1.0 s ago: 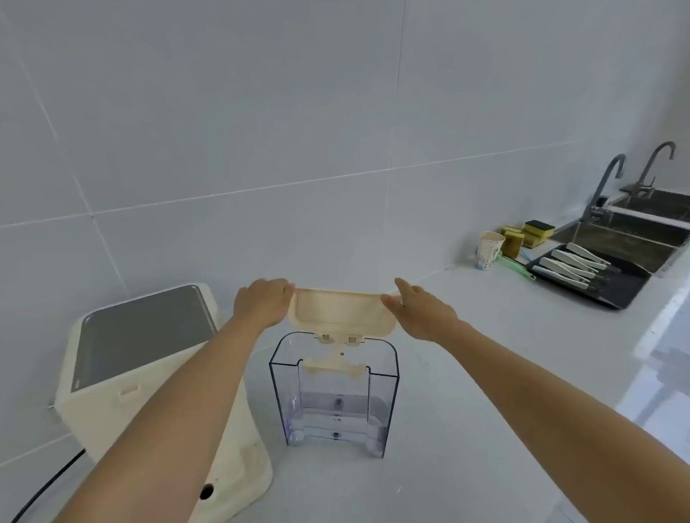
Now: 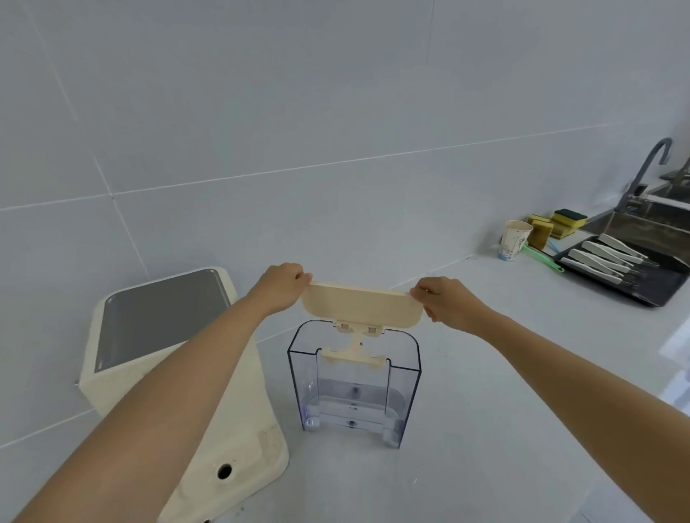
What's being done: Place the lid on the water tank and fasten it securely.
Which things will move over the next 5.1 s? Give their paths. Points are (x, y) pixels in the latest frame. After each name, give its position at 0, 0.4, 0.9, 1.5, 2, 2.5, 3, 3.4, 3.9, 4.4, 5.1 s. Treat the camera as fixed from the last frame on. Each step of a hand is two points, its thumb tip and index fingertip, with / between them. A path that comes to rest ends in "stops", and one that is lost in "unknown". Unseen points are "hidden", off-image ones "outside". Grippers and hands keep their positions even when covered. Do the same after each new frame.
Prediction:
cream plastic tank lid: (361, 306) (352, 332) (352, 344) (350, 345) (347, 341) (369, 343) (365, 343) (365, 339) (358, 336) (360, 339) (362, 344)
clear plastic water tank: (355, 388) (355, 388) (355, 388) (353, 403) (354, 399) (375, 419) (363, 421) (367, 459) (373, 414) (364, 398) (364, 403)
left hand: (305, 273)/(294, 290) (291, 315)/(292, 326) (288, 335)/(289, 335) (315, 347)/(270, 343) (341, 335)/(282, 344) (353, 325)/(357, 315) (353, 315)/(330, 297) (412, 404)/(384, 362) (372, 391)/(363, 346) (331, 365)/(326, 316) (340, 384)/(295, 322)
right hand: (413, 288)/(420, 306) (404, 340)/(398, 335) (403, 361)/(392, 333) (373, 329)/(389, 300) (371, 342)/(383, 347) (374, 367)/(402, 377) (394, 325)/(404, 343) (338, 310)/(336, 299) (352, 305)/(353, 307) (383, 318)/(387, 319) (397, 354)/(425, 310)

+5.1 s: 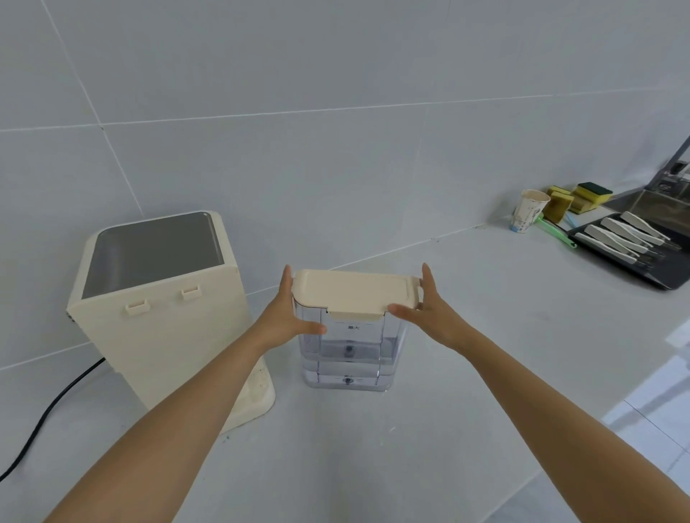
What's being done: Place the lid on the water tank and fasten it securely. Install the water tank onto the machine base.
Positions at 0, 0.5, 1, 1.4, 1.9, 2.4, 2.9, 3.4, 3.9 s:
cream plastic tank lid: (355, 292) (355, 289) (342, 288) (280, 269) (180, 273) (169, 280) (173, 292) stops
clear plastic water tank: (350, 348) (351, 345) (341, 348) (288, 345) (200, 361) (181, 364) (183, 369) (185, 372) (184, 376)
left hand: (328, 328)/(289, 266) (324, 349)/(314, 311) (310, 353)/(301, 325) (244, 361)/(243, 345) (157, 379)/(139, 342) (138, 384)/(119, 345) (142, 393)/(127, 351) stops
right hand: (388, 304)/(423, 263) (375, 356)/(397, 315) (366, 356)/(385, 312) (321, 353)/(328, 306) (242, 356)/(243, 313) (222, 361)/(230, 315) (221, 366)/(233, 321) (222, 370)/(232, 323) (224, 370)/(236, 326)

